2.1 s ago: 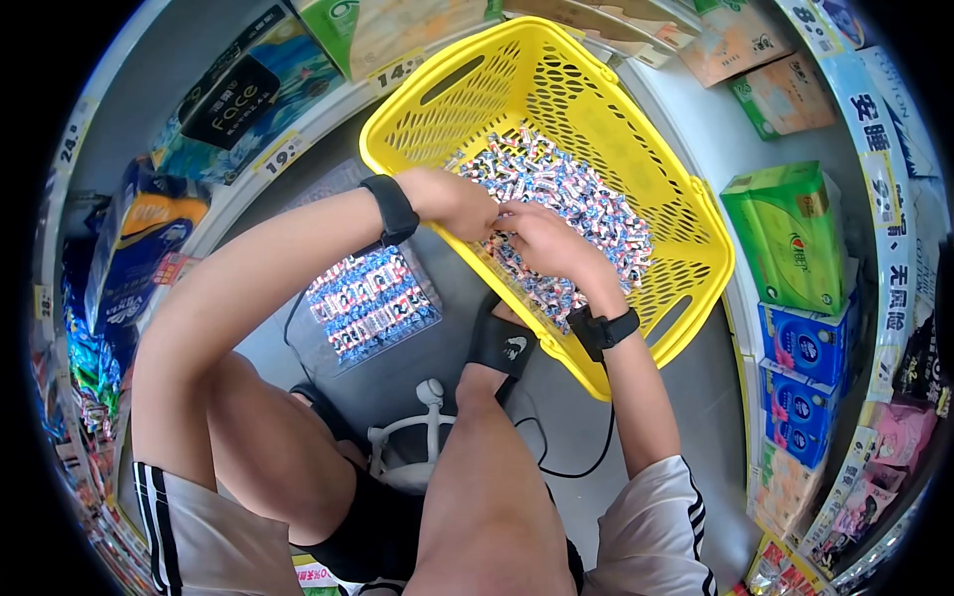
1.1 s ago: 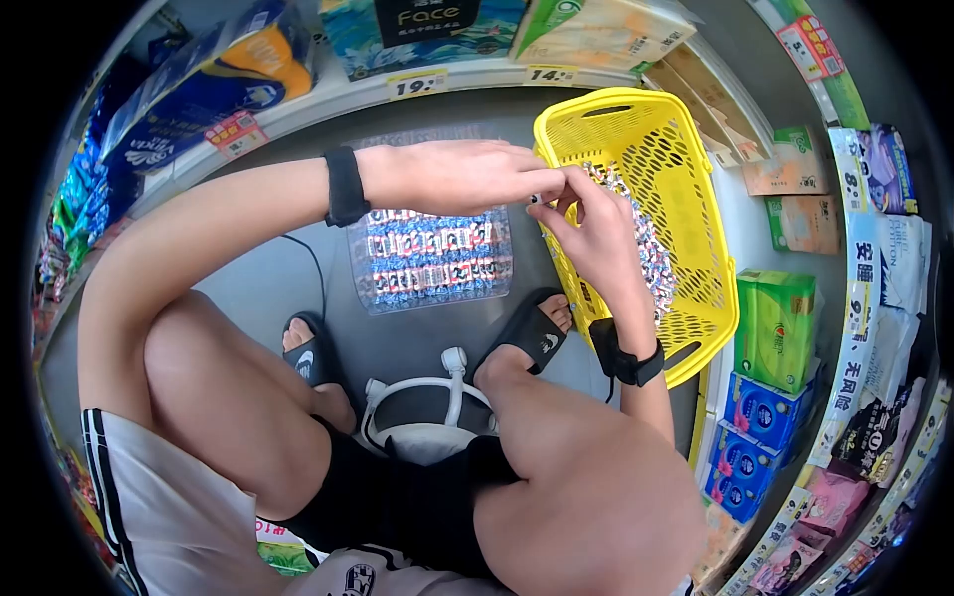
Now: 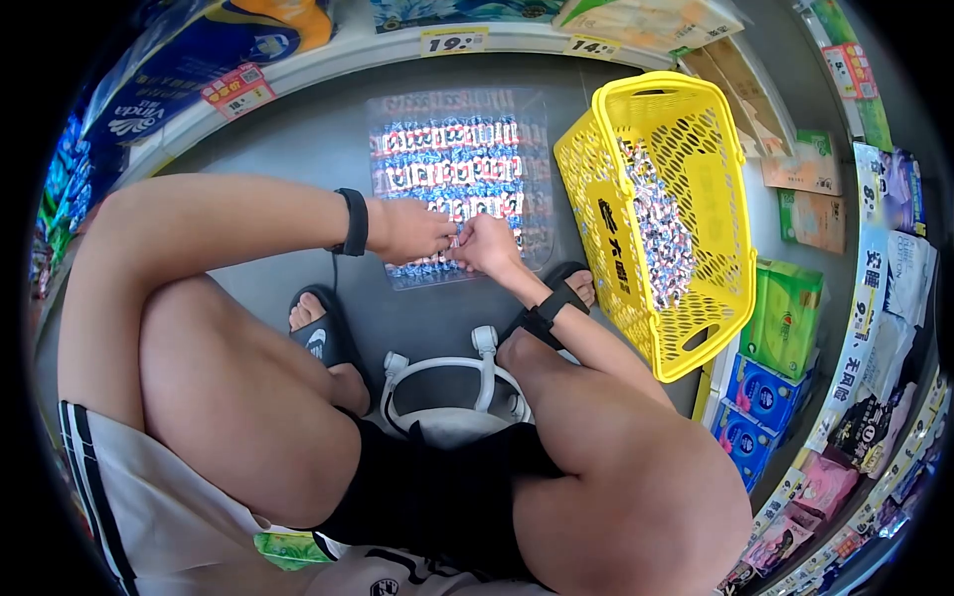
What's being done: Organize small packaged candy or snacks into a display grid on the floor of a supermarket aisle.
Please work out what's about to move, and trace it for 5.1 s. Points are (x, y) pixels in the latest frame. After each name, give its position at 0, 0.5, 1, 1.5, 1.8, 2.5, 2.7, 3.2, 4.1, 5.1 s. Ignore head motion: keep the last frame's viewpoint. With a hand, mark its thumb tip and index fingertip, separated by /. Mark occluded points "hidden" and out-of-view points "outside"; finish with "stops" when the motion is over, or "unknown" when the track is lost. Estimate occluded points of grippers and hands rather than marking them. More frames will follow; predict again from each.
left hand: (413, 251)/(441, 239) (424, 257)/(436, 246) (405, 257)/(434, 245) (408, 253)/(431, 245) (415, 255)/(427, 247) (421, 255)/(437, 247) (418, 248)/(432, 246) (416, 248)/(435, 240) (651, 270)/(650, 256) (629, 245)/(615, 231)
right hand: (447, 254)/(462, 249) (457, 246)/(461, 244) (451, 253)/(462, 253) (445, 254)/(460, 251) (444, 254)/(458, 251) (448, 253)/(461, 247) (452, 252)/(461, 247) (455, 252)/(458, 250) (666, 257)/(662, 241) (633, 265)/(623, 252)

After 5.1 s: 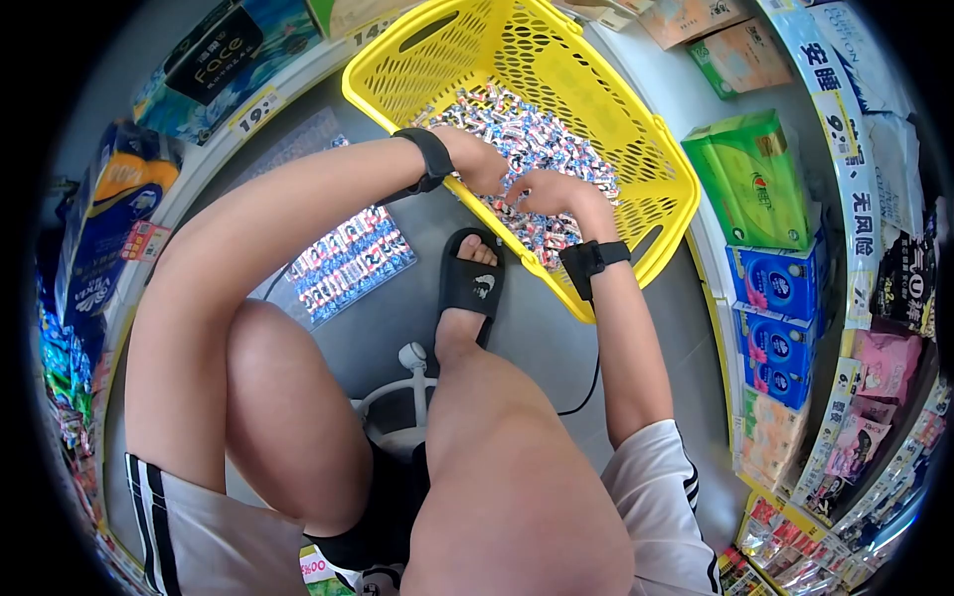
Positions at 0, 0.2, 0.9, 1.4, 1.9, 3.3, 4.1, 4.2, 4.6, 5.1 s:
small blue-and-white wrapped candies: hidden (511, 190) (518, 170) (509, 150) (389, 192) (345, 267) stops
left hand: (490, 190)/(479, 183) (488, 199)/(477, 196) (503, 188)/(492, 190) (482, 160)/(503, 146) (383, 197)/(393, 173) (310, 312)/(331, 282) (318, 322)/(336, 290) (319, 322)/(336, 290) (318, 320)/(337, 288) (313, 314)/(330, 282)
right hand: (520, 206)/(510, 198) (524, 203)/(507, 197) (528, 193)/(512, 185) (507, 169)/(513, 158) (405, 195)/(408, 165) (354, 268)/(360, 262) stops

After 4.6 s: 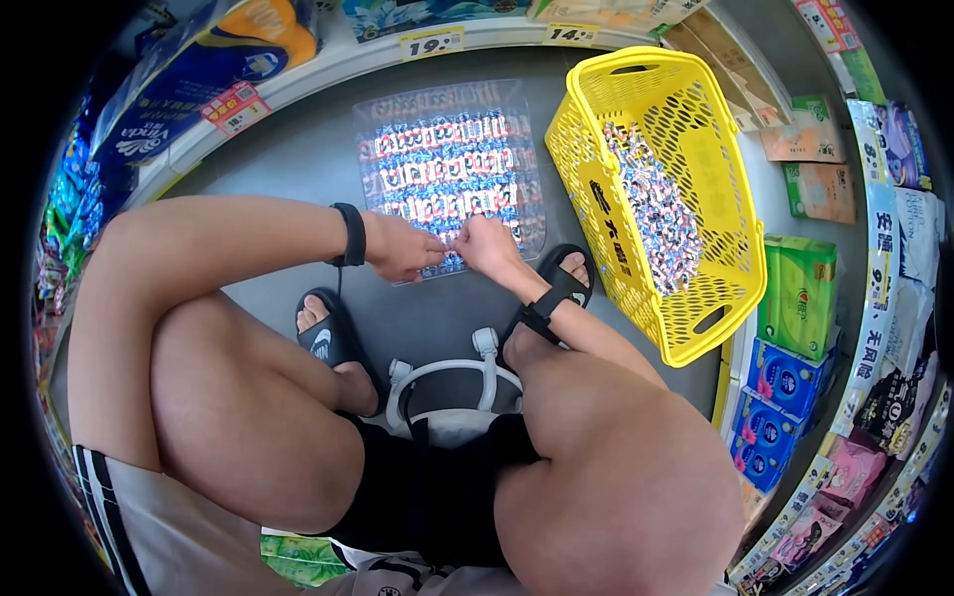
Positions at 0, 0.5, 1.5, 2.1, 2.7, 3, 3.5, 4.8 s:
small blue-and-white wrapped candies: (455, 241) (456, 238) (466, 238) (467, 238) (468, 225) (474, 223) hidden hidden
left hand: (415, 275)/(442, 251) (416, 267)/(442, 243) (433, 271)/(457, 249) (447, 276)/(454, 256) (455, 249)/(455, 231) (462, 244)/(461, 226) (571, 245)/(557, 229) (633, 189)/(635, 199)
right hand: (457, 237)/(466, 242) (459, 235)/(470, 241) (470, 236)/(469, 236) (468, 237)/(468, 236) (467, 234)/(471, 233) (463, 236)/(470, 236) (490, 238)/(487, 211) (646, 222)/(629, 202)

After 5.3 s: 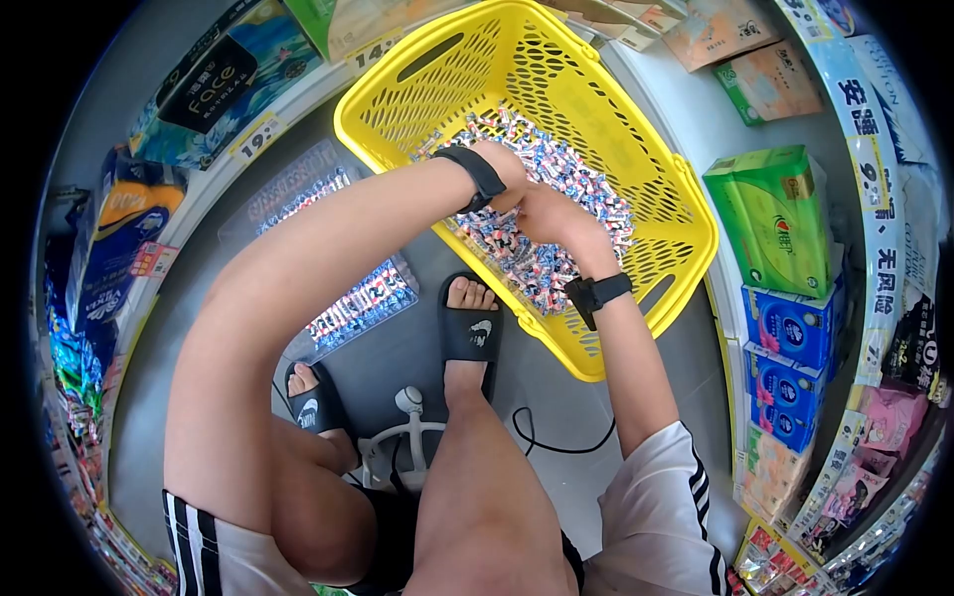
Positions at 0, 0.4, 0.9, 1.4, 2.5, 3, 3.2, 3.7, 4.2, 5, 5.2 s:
small blue-and-white wrapped candies: hidden (532, 197) (532, 185) (470, 182) (326, 303) (360, 298) stops
left hand: (488, 191)/(495, 195) (490, 192)/(497, 197) (499, 214)/(500, 208) (431, 211)/(458, 186) (315, 317)/(308, 299) (322, 356)/(331, 325) (326, 355)/(339, 319) (336, 357)/(346, 322) (337, 356)/(351, 326) stops
right hand: (529, 216)/(512, 203) (537, 216)/(518, 193) (519, 206)/(512, 163) (461, 200)/(457, 175) (337, 306)/(340, 298) (358, 297)/(365, 293) (363, 299)/(369, 294) (358, 299)/(366, 290) stops

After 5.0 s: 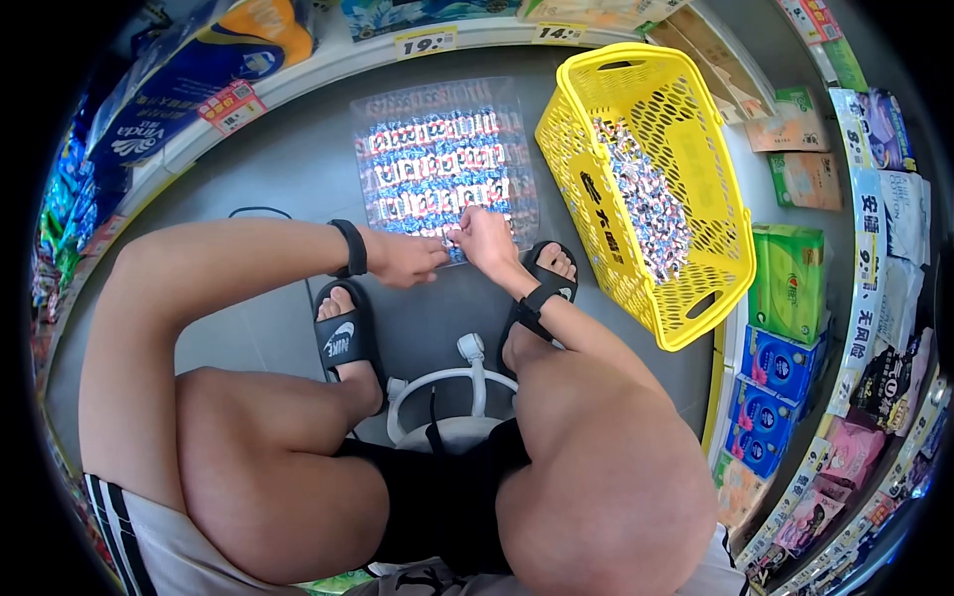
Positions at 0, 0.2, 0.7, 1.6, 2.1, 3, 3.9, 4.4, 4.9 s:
left hand: (432, 276)/(441, 259) (431, 274)/(442, 257) (429, 273)/(435, 255) (431, 273)/(436, 250) (457, 269)/(458, 253) (673, 235)/(672, 229) (647, 203)/(641, 195) (636, 207)/(634, 199) (641, 214)/(654, 212)
right hand: (450, 230)/(467, 225) (451, 233)/(466, 225) (457, 230)/(464, 227) (460, 226)/(463, 222) (473, 226)/(472, 221) (692, 229)/(682, 209) (647, 224)/(641, 204) (642, 225)/(641, 209) (659, 225)/(660, 217)

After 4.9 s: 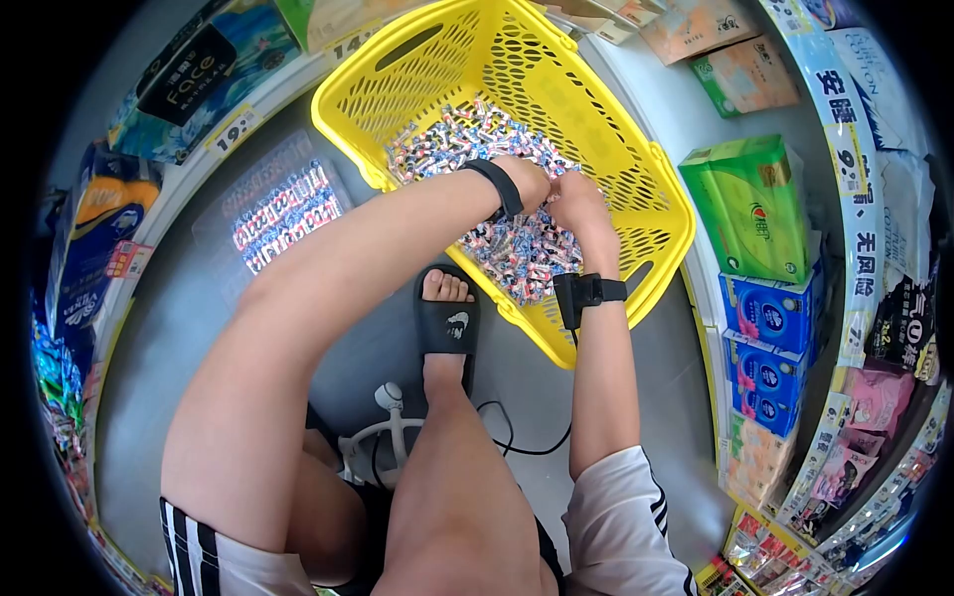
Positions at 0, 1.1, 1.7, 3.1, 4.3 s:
small blue-and-white wrapped candies: (552, 194) (549, 178) (420, 233) (343, 292) (340, 293)
left hand: (520, 199)/(543, 187) (507, 203)/(517, 196) (382, 252)/(407, 229) (297, 350)/(322, 313) (297, 346)/(323, 308)
right hand: (551, 202)/(551, 191) (544, 183)/(540, 172) (415, 248)/(415, 229) (345, 291)/(349, 285) (341, 294)/(347, 284)

